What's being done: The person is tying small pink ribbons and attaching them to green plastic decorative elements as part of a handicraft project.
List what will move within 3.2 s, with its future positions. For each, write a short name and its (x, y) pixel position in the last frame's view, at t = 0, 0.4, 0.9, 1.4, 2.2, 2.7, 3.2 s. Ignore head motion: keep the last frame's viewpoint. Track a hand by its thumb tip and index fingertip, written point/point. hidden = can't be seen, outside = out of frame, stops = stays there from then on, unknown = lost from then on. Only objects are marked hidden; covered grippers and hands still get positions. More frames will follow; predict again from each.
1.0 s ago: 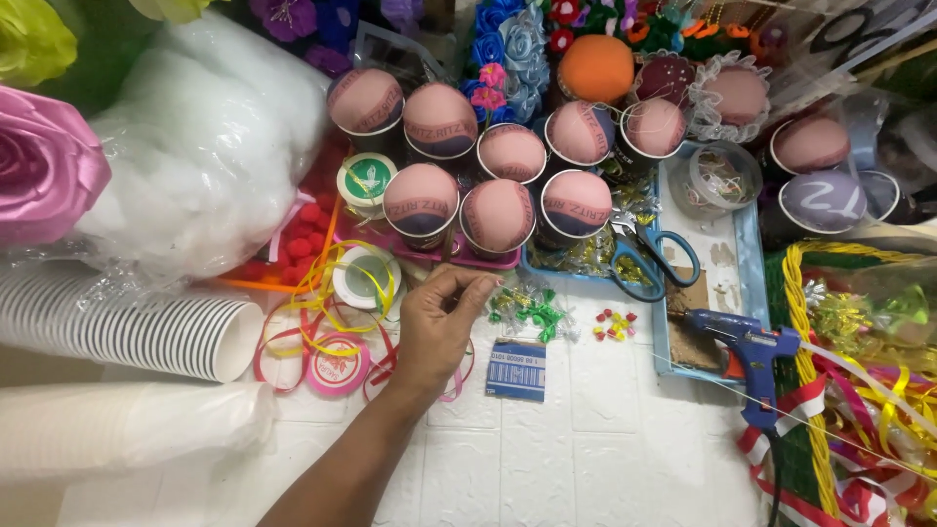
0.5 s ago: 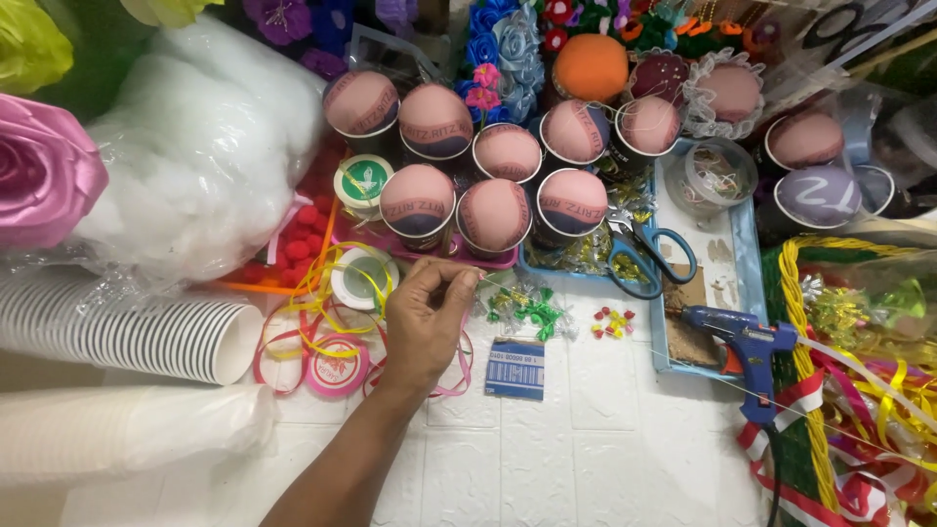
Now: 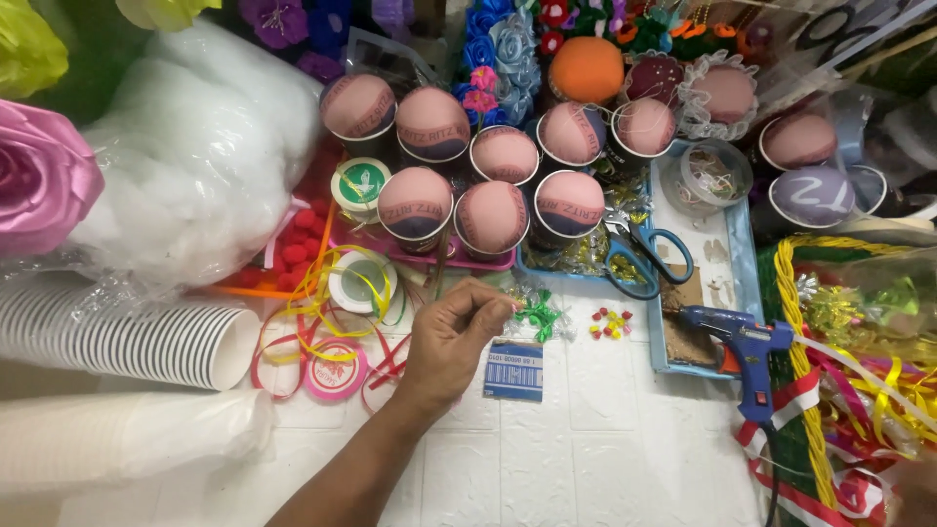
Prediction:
small pink ribbon piece with thread: (514, 305) (518, 312) (527, 306) (522, 305) (533, 310) stops
left hand: (506, 301)/(518, 305) (507, 307)/(521, 303) (518, 304)/(531, 287) (515, 302)/(525, 291) (526, 313)/(537, 296) stops

